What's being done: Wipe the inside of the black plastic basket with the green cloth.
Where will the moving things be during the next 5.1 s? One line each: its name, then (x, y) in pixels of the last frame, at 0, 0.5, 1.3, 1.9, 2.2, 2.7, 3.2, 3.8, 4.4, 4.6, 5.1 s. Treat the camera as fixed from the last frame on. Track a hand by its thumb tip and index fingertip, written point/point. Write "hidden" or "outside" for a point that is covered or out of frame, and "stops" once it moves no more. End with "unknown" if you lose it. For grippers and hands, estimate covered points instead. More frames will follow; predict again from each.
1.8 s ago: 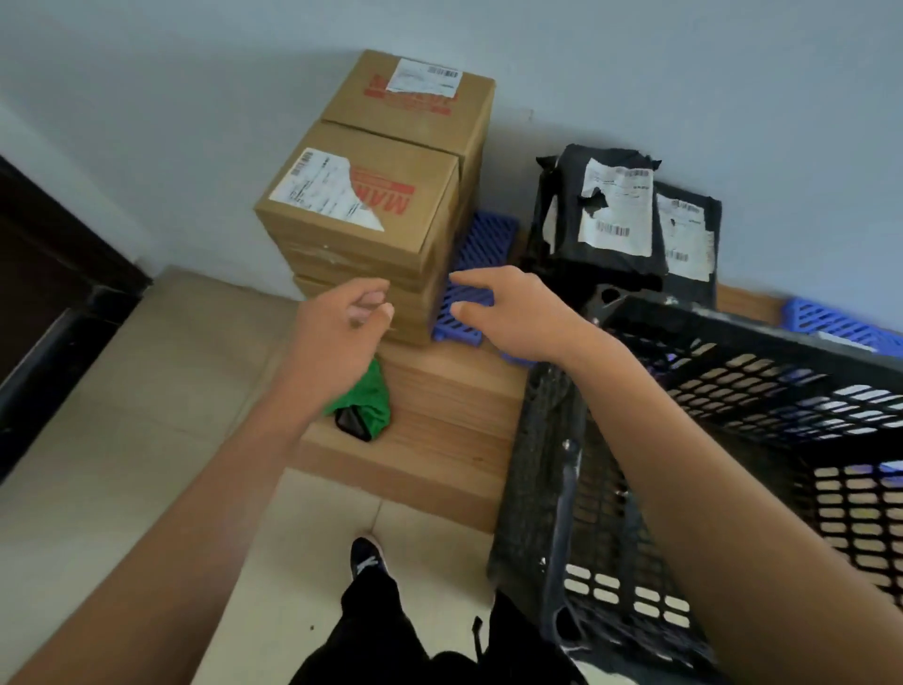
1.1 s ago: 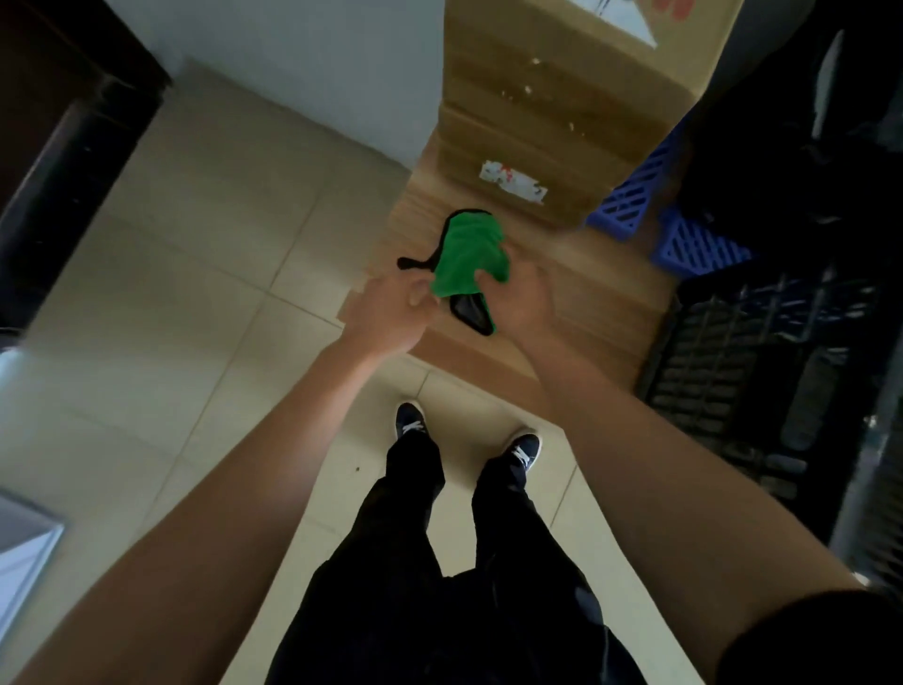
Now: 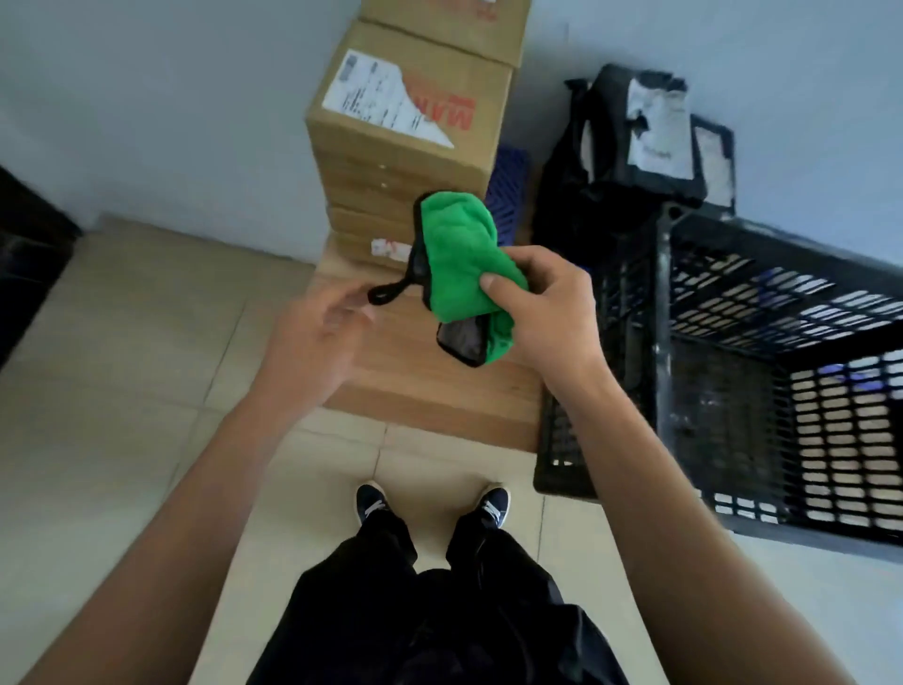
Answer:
green cloth with black trim: (463, 271) (846, 174) (735, 206) (832, 233) (743, 213) (826, 238) (803, 229) outside outside outside outside
left hand: (367, 309)/(382, 287) (587, 245)/(596, 216) (681, 257)/(684, 194) (657, 240)/(665, 200) (653, 242)/(663, 205) (657, 241)/(665, 208) (659, 244)/(665, 210) (770, 296)/(775, 237) (857, 305)/(853, 249) (843, 305)/(851, 253) (839, 307)/(847, 250)
right hand: (487, 277)/(488, 260) (815, 211)/(833, 171) (699, 242)/(701, 208) (807, 269)/(807, 240) (707, 250)/(715, 213) (810, 275)/(815, 244) (767, 269)/(780, 221) (857, 294)/(861, 251) outside outside outside

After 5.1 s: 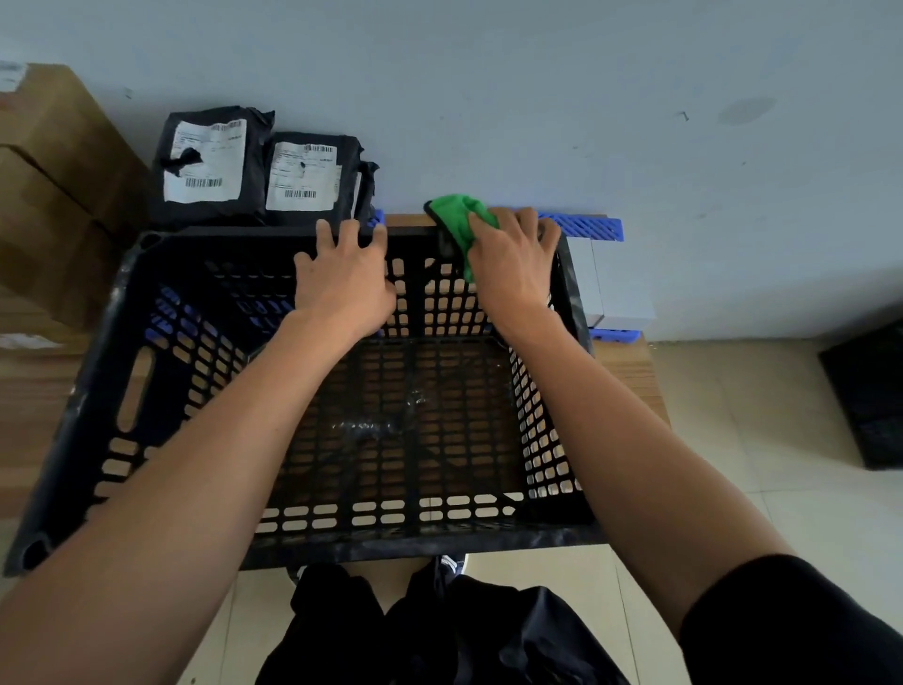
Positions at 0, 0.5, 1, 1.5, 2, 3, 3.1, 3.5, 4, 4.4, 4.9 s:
green cloth with black trim: (456, 226) (549, 229) (560, 268) (550, 241) (566, 282) (598, 430) (593, 415) (569, 307) (575, 318) (602, 440) (606, 516)
left hand: (382, 282)/(374, 225) (383, 287)/(374, 223) (381, 288)/(374, 223) (410, 309)/(392, 252) (544, 533)/(531, 483) (520, 536)/(517, 512) (519, 534)/(518, 511) (519, 530)/(518, 502) (517, 536)/(512, 509) (524, 535)/(513, 501) (442, 555)/(436, 501)
right hand: (486, 246)/(478, 221) (558, 262)/(557, 272) (573, 289)/(562, 293) (564, 254)/(562, 237) (580, 288)/(583, 310) (616, 444)/(615, 410) (612, 424)/(612, 391) (582, 318)/(571, 322) (593, 323)/(607, 337) (621, 445)/(611, 451) (658, 536)/(619, 511)

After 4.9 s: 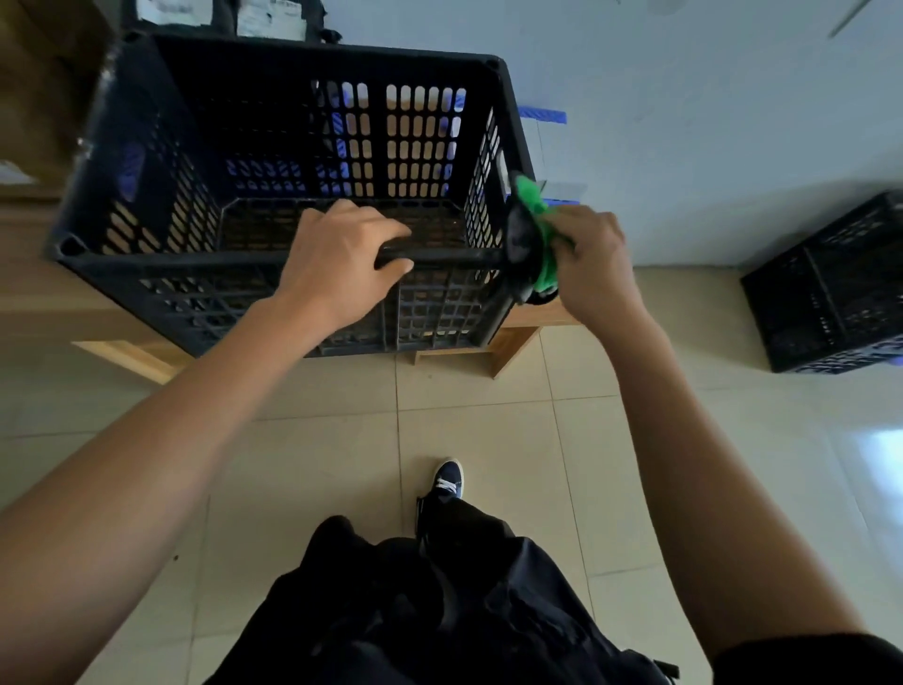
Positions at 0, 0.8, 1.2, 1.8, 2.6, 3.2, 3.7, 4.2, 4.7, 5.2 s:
green cloth with black trim: (531, 240) (362, 250) (312, 249) (361, 248) (184, 252) (80, 246) (18, 213) (61, 134) (28, 204) (87, 62)
left hand: (405, 256)/(400, 221) (254, 260)/(252, 243) (252, 259)/(251, 242) (242, 260)/(238, 238) (20, 307)/(11, 256) (6, 308)/outside outside/(14, 252) (66, 228)/(20, 208) (61, 214)/outside (65, 232)/(38, 214)
right hand: (566, 244)/(540, 238) (396, 276)/(386, 239) (355, 282)/(340, 238) (400, 276)/(381, 235) (237, 275)/(197, 232) (84, 226)/(81, 219) (41, 215)/(20, 200) (69, 120)/(77, 124) (42, 203)/(32, 199) (104, 55)/(98, 55)

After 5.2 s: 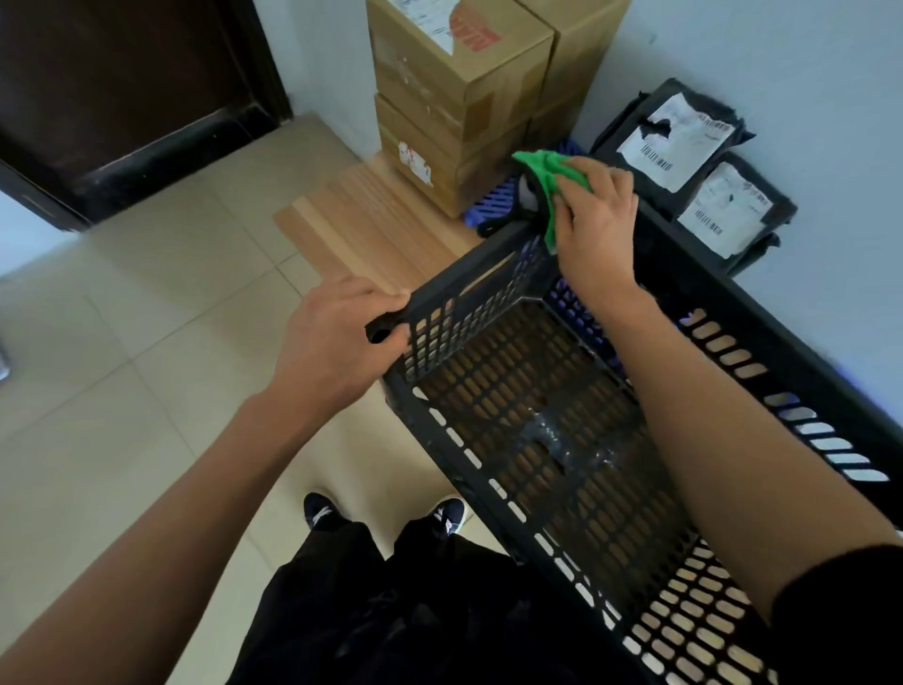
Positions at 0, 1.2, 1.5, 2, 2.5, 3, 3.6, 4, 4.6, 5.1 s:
green cloth with black trim: (545, 189) (559, 185) (464, 257) (557, 300) (635, 201) (586, 193) (577, 222) (529, 299) (568, 217) (530, 305)
left hand: (400, 325)/(397, 296) (399, 316)/(403, 292) (392, 319)/(398, 294) (431, 252)/(448, 236) (515, 239)/(533, 197) (515, 239)/(531, 198) (511, 235)/(531, 206) (512, 234)/(535, 202) (510, 233)/(530, 210) (515, 235)/(536, 200)
right hand: (563, 197)/(558, 185) (560, 229)/(560, 191) (472, 299)/(468, 259) (560, 309)/(570, 287) (633, 219)/(664, 192) (586, 223)/(591, 199) (541, 242)/(552, 219) (506, 315)/(521, 296) (549, 235)/(576, 205) (503, 331)/(525, 308)

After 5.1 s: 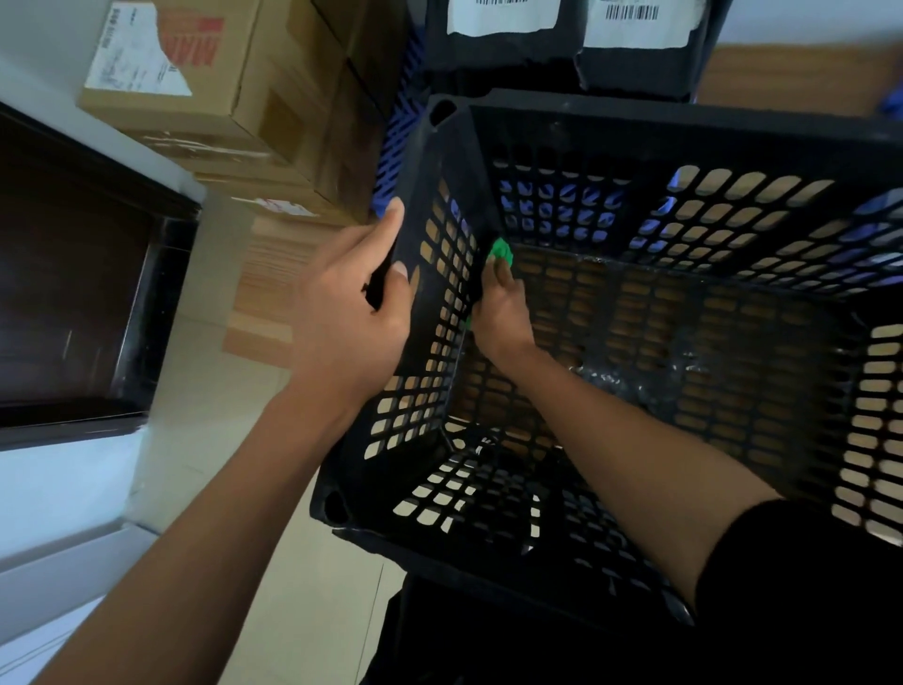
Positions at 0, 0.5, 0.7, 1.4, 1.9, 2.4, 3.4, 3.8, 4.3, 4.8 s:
green cloth with black trim: (498, 261) (462, 284) (454, 270) (461, 332) (479, 283) (482, 317) (461, 324) (465, 350) (453, 383) (416, 408)
left hand: (395, 264)/(388, 201) (394, 265)/(390, 201) (395, 261)/(390, 199) (397, 257)/(387, 201) (360, 312)/(363, 269) (353, 373)/(354, 315) (355, 375)/(354, 317) (355, 372)/(357, 316) (351, 371)/(350, 316) (336, 371)/(347, 320)
right hand: (490, 309)/(495, 266) (460, 292)/(459, 248) (446, 291)/(449, 230) (452, 337)/(464, 301) (476, 297)/(505, 238) (474, 351)/(468, 311) (452, 356)/(465, 295) (469, 367)/(459, 336) (457, 413)/(448, 374) (419, 428)/(419, 375)

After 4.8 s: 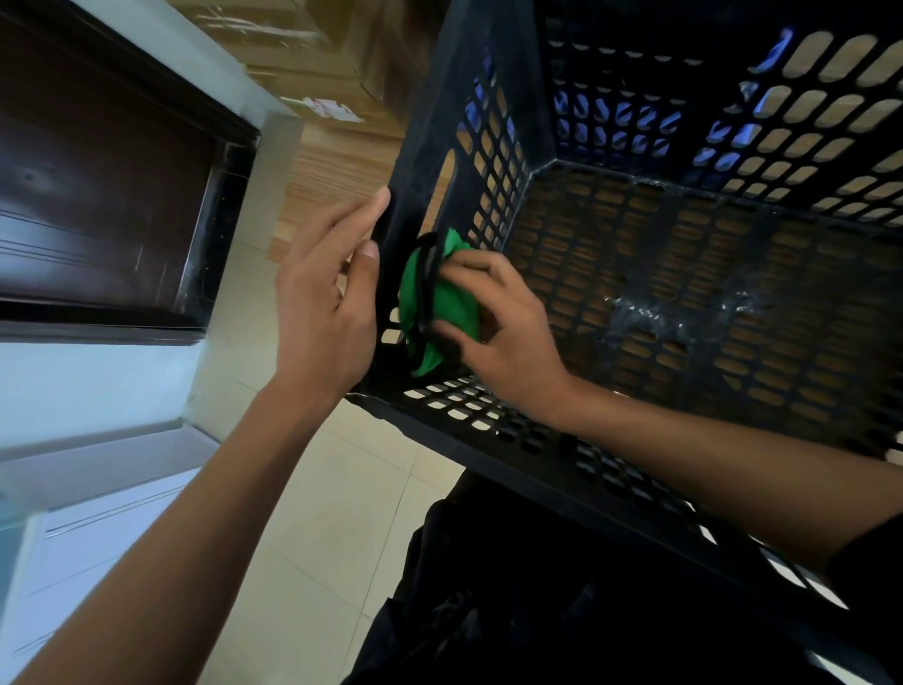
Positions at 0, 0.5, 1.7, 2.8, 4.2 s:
green cloth with black trim: (437, 301) (452, 317) (484, 302) (559, 190) (562, 186)
left hand: (360, 244)/(375, 194) (356, 246)/(376, 195) (359, 244)/(379, 193) (529, 326)/(538, 285) (543, 350)/(537, 288)
right hand: (438, 322)/(444, 268) (454, 345)/(446, 308) (480, 320)/(482, 286) (529, 229)/(536, 186) (551, 218)/(541, 167)

